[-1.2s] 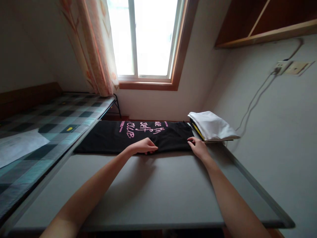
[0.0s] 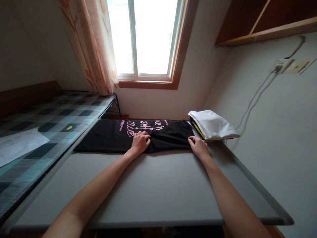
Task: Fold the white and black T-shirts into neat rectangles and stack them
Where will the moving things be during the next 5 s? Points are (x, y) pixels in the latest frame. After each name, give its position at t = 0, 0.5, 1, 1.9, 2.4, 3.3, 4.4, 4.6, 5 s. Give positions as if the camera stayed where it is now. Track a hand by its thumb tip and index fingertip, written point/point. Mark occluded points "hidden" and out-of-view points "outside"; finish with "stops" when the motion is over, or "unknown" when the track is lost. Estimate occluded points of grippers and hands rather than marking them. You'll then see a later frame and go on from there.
left hand: (149, 139)/(151, 138) (151, 139)/(152, 135) (152, 140)/(154, 136) (156, 140)/(155, 139) (161, 152)/(165, 147) (154, 140)/(153, 137) (158, 132)/(161, 131) (156, 130)/(159, 130) (168, 143)/(170, 141)
right hand: (189, 139)/(188, 139) (186, 141)/(183, 137) (169, 131)/(167, 129) (180, 134)/(176, 131) (186, 138)/(185, 136) stops

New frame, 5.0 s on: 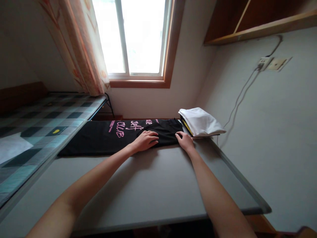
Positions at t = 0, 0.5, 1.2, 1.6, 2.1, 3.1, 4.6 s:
left hand: (157, 142)/(159, 139) (155, 149)/(158, 146) (147, 149)/(148, 149) (146, 150)/(148, 146) (149, 147)/(146, 149) (152, 150)/(151, 138) (147, 144)/(147, 136)
right hand: (176, 134)/(175, 134) (179, 136)/(176, 134) (179, 135)/(178, 135) (179, 135)/(178, 135) (179, 134)/(178, 135) (159, 143)/(161, 135) (163, 141)/(162, 137)

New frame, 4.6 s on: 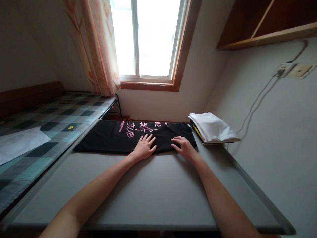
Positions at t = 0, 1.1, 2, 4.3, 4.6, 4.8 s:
left hand: (156, 146)/(156, 138) (160, 149)/(159, 148) (126, 147)/(131, 147) unknown
right hand: (173, 144)/(171, 141) (172, 149)/(168, 145) (181, 147)/(174, 146) (187, 141)/(186, 139) stops

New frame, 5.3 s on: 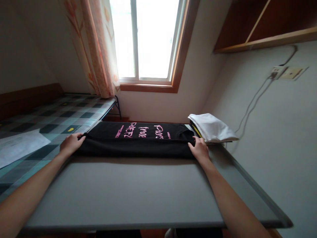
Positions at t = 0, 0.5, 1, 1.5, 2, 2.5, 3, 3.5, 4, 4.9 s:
left hand: (85, 137)/(83, 136) (84, 138)/(83, 137) (83, 137)/(81, 138) (112, 144)/(114, 140) (132, 152)/(133, 141) (131, 152)/(132, 142) (112, 141)/(106, 135) (114, 142)/(112, 136) (130, 160)/(133, 151) (132, 154)/(135, 153)
right hand: (190, 143)/(193, 138) (191, 142)/(191, 142) (191, 141)/(192, 141) (167, 147)/(167, 139) (173, 147)/(174, 139) (177, 147)/(178, 139) (178, 146)/(179, 139) (178, 146)/(177, 139) (175, 149)/(173, 144) (182, 157)/(168, 147)

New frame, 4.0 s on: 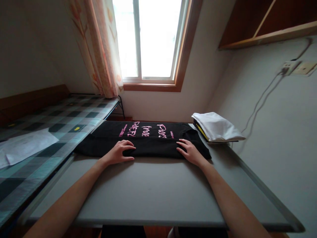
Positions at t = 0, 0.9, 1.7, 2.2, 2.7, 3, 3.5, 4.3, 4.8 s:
black T-shirt with pink lettering: (143, 139) (143, 139) (144, 139) (143, 142) (143, 146) (142, 145) (142, 146) (143, 148) (144, 150)
left hand: (133, 158)/(136, 150) (135, 152)/(138, 152) (75, 151)/(89, 144) (74, 147)/(82, 147) (82, 156)/(83, 152) (111, 142)/(113, 138) (130, 138)/(131, 134) stops
right hand: (178, 148)/(176, 143) (185, 156)/(171, 146) (208, 155)/(197, 151) (217, 162)/(200, 156) (212, 172)/(205, 164) (204, 164)/(201, 160) (199, 153)/(196, 152) (180, 122)/(180, 121) (178, 120)/(180, 123)

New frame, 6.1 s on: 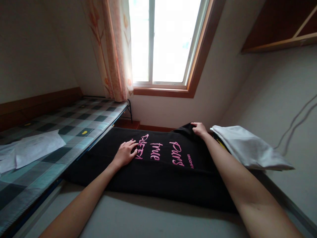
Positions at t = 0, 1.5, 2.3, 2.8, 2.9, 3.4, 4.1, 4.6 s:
left hand: (137, 150)/(139, 144) (137, 150)/(138, 144) (138, 150)/(138, 145) (138, 149)/(140, 145) (138, 148)/(140, 144) (163, 136)/(162, 131) (169, 130)/(169, 125) (171, 127)/(171, 125)

